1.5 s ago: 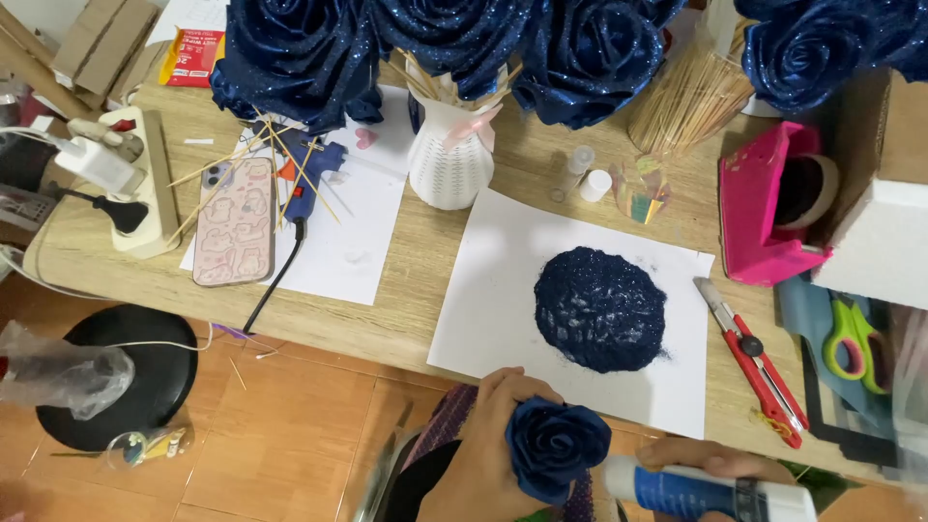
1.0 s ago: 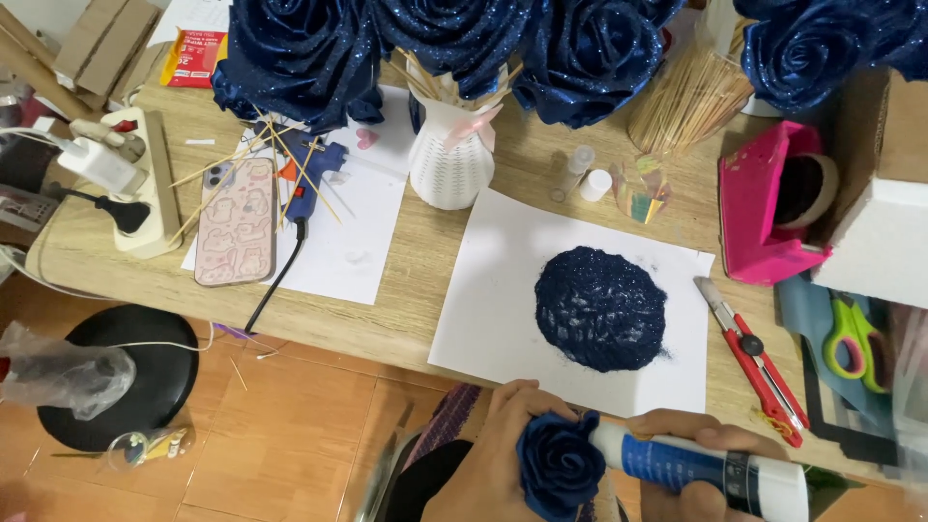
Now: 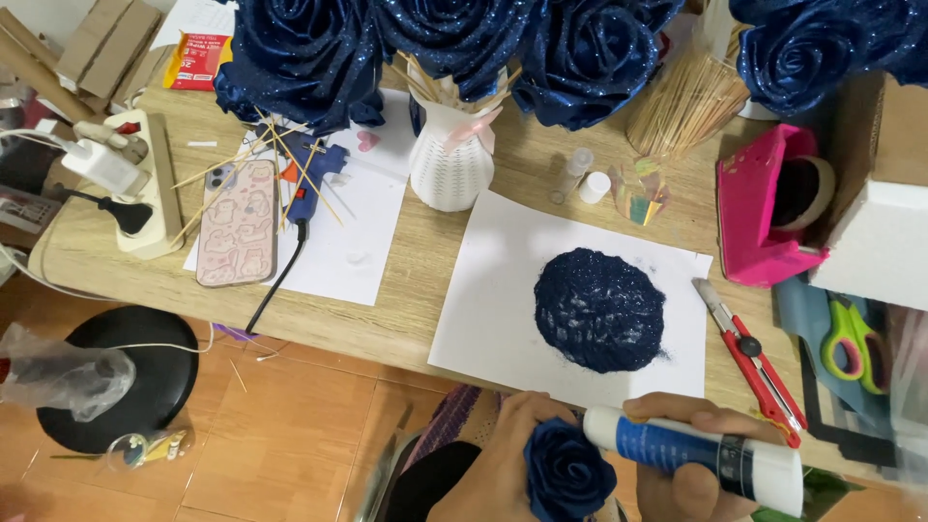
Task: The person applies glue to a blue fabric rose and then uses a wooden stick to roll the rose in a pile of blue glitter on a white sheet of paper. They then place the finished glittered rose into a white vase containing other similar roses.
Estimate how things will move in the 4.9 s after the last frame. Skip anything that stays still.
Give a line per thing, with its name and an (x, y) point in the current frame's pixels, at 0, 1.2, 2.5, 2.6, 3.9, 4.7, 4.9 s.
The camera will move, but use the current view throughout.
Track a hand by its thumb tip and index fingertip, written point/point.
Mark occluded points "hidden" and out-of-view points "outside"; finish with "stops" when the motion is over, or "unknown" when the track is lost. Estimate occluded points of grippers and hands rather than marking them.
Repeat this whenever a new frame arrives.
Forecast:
blue fabric rose on a wooden stick: (567, 471) (559, 466) (573, 438) (570, 432) (550, 442) (551, 432) (551, 434)
white glue bottle with blue label: (693, 454) (644, 487) (606, 506) (613, 496) (666, 491) (573, 505) (610, 500)
left hand: (596, 517)/(580, 426) (590, 518)/(578, 418) (587, 499)/(569, 413) (592, 508)/(566, 418) (568, 488)/(549, 424) (548, 433)/(545, 402) (570, 446)/(542, 399)
right hand: (701, 455)/(707, 420) (626, 511)/(641, 452) (634, 521)/(603, 491) (632, 520)/(606, 475) (704, 507)/(653, 456) (589, 504)/(560, 485) outside/(633, 476)

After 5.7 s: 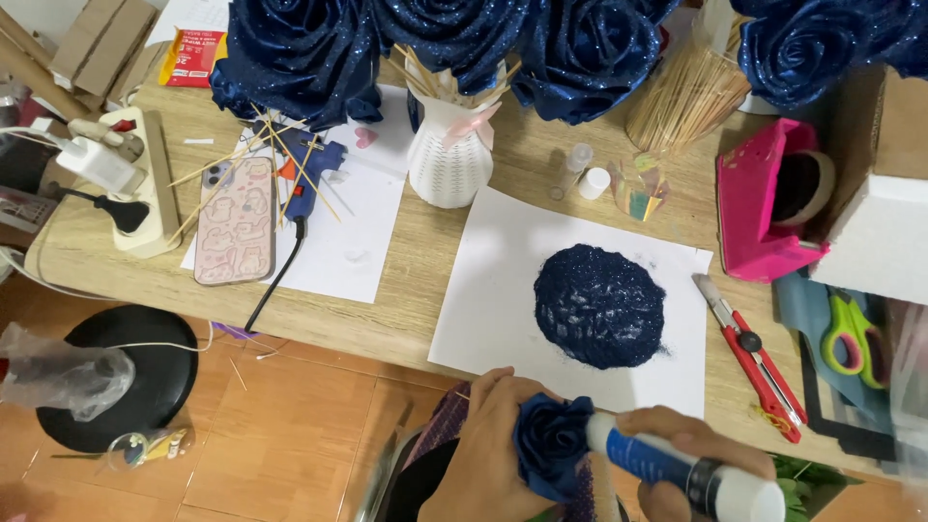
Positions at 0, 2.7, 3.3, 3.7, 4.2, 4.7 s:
blue fabric rose on a wooden stick: (554, 442) (364, 394) (367, 382) (381, 358) (437, 366) (288, 379)
white glue bottle with blue label: (683, 468) hidden (526, 158) stops
left hand: (585, 464)/(554, 400) (400, 411)/(375, 365) (394, 402)/(382, 358) (380, 357)/(415, 355) (423, 368)/(475, 340) (266, 382)/(311, 348)
right hand: (657, 490)/(674, 434) (531, 162)/(514, 149) (558, 241)/(528, 210) (650, 430)/(616, 421) (622, 426)/(625, 400) (699, 431)/(692, 406)

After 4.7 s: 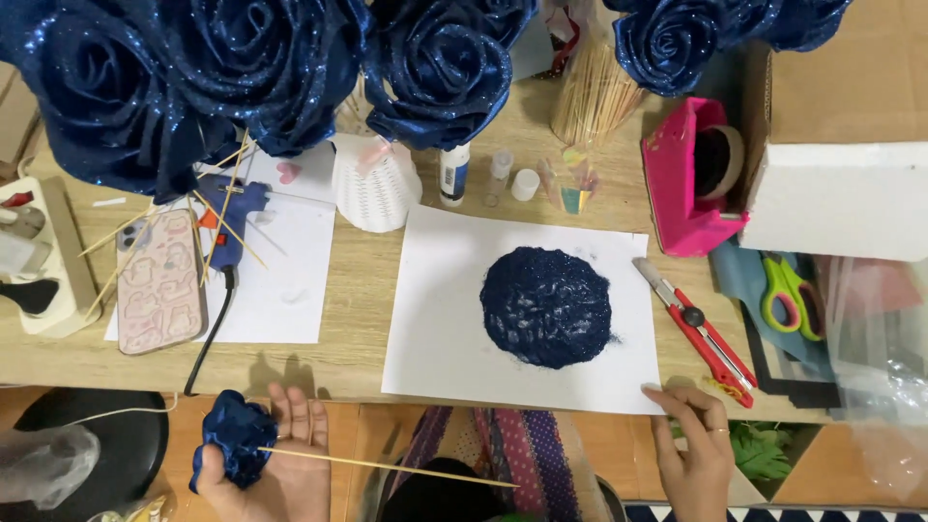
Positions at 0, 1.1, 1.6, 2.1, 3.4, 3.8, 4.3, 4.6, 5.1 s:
blue fabric rose on a wooden stick: (236, 441) (242, 442) (333, 445) (324, 447) (361, 447) (371, 452) stops
white paper sheet with blue glitter pile: (523, 309) (526, 325) (519, 316) (512, 321) (515, 352) (520, 348) (532, 335) stops
left hand: (209, 450)/(261, 401) (227, 451)/(270, 398) (341, 448)/(366, 404) (330, 452)/(358, 400) (372, 457)/(383, 421) (375, 462)/(382, 422) (368, 461)/(391, 424) (368, 456)/(398, 424) (370, 458)/(401, 429)
right hand: (662, 413)/(652, 391) (664, 380)/(666, 352) (652, 351)/(650, 327) (655, 350)/(653, 326) (664, 359)/(663, 306) (627, 355)/(647, 308) (639, 360)/(635, 357) (637, 362)/(631, 377) (637, 363)/(627, 368)

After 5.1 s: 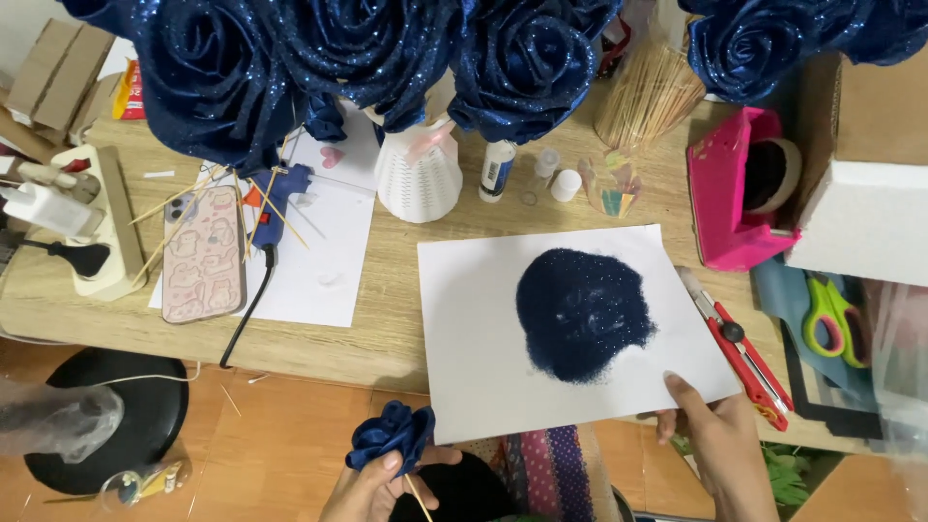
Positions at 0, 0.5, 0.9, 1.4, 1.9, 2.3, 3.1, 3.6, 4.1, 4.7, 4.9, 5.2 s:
blue fabric rose on a wooden stick: (392, 438) (391, 433) (397, 437) (425, 438) (423, 443) (424, 439) (385, 440) (385, 439) (396, 433) (416, 410) (411, 404) (528, 330)
white paper sheet with blue glitter pile: (567, 329) (555, 320) (535, 326) (529, 333) (533, 338) (531, 338) (560, 332) (567, 338) (551, 337) stops
left hand: (397, 444)/(426, 417) (395, 443)/(405, 405) (403, 443)/(421, 405) (430, 447)/(432, 410) (429, 451)/(431, 413) (428, 449)/(432, 409) (396, 448)/(404, 412) (397, 450)/(414, 410) (403, 448)/(401, 405) (423, 419)/(426, 379) (430, 432)/(426, 389) (415, 431)/(418, 365)
right hand: (671, 373)/(660, 378) (658, 391)/(652, 379) (672, 391)/(671, 353) (664, 399)/(680, 345) (669, 308)/(665, 296) (673, 311)/(663, 309) (695, 305)/(687, 299) (698, 304)/(688, 301) (688, 299)/(685, 268) outside outside/(468, 507) (652, 418)/(620, 404)

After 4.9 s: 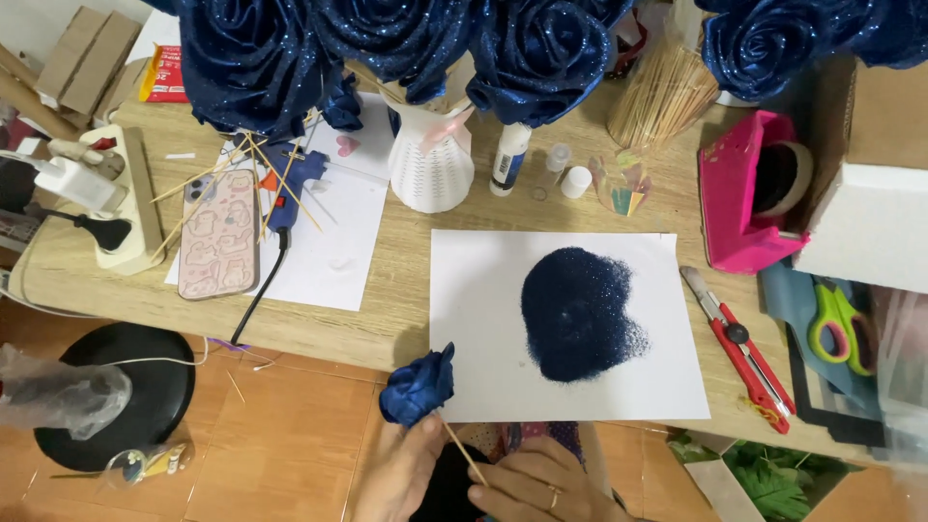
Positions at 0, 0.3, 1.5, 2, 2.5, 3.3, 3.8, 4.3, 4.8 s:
blue fabric rose on a wooden stick: (419, 387) (537, 318) (579, 331) (590, 330) (594, 329) (607, 309) (601, 289) (591, 282) (572, 283)
left hand: (436, 417)/(433, 377) (423, 412)/(427, 351) (428, 395)/(429, 348) stops
right hand: (495, 503)/(473, 486) (658, 407)/(627, 393) (661, 328)/(641, 333) (670, 327)/(651, 328) (681, 324)/(664, 327) (698, 295)/(679, 299) (684, 262)/(667, 270) (666, 250)/(650, 257) (637, 252)/(623, 259)

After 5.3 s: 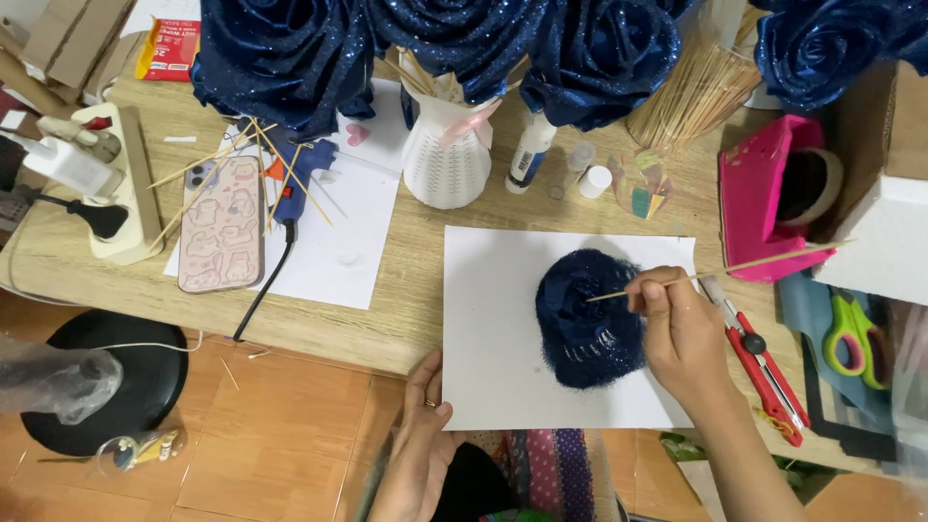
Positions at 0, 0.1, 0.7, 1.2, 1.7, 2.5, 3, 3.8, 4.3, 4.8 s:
blue fabric rose on a wooden stick: (577, 299) (575, 301) (579, 334) (587, 350) (595, 353) (619, 338) (616, 321) (612, 294) (594, 286) (585, 296)
right hand: (652, 287)/(632, 293) (651, 296)/(631, 301) (649, 330)/(629, 337) (665, 352)/(644, 361) (675, 359)/(654, 365) (704, 342)/(682, 343) (703, 319)/(681, 320) (690, 282)/(671, 285) (661, 270)/(645, 276) (652, 286)/(634, 291)

